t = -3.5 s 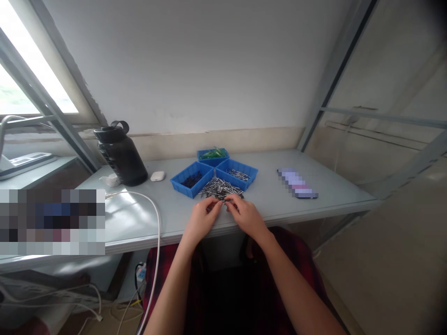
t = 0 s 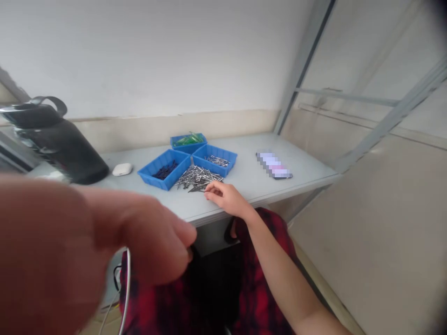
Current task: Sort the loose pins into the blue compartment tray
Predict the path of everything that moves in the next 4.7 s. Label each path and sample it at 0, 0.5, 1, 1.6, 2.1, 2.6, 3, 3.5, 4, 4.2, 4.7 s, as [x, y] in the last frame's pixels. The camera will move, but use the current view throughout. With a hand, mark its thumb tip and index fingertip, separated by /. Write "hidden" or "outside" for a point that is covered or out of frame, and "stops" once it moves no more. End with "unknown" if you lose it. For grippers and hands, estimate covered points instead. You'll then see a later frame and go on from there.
small dark pin: [206, 194] [204, 191] [203, 190] [200, 191] [201, 190] [163, 176] hidden hidden hidden hidden hidden
right hand: [205, 196]/[203, 195] [205, 195]/[203, 195] [205, 194]/[204, 195] [205, 194]/[203, 194] [207, 191]/[205, 190] [207, 191]/[204, 187] [208, 190]/[204, 187] [206, 192]/[202, 189] [204, 196]/[199, 194] stops

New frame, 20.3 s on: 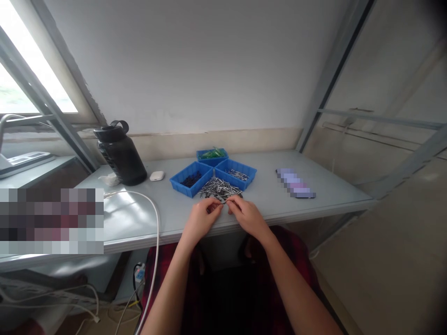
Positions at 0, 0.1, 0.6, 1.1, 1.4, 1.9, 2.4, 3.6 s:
small dark pin: [223, 204] [224, 204] [224, 204] [213, 199] hidden hidden hidden hidden
left hand: [221, 206]/[223, 208] [221, 206]/[223, 207] [222, 207]/[224, 209] [215, 200]/[216, 201] [203, 179]/[200, 178] [210, 196]/[210, 197] [209, 183]/[210, 185] [212, 185]/[211, 187]

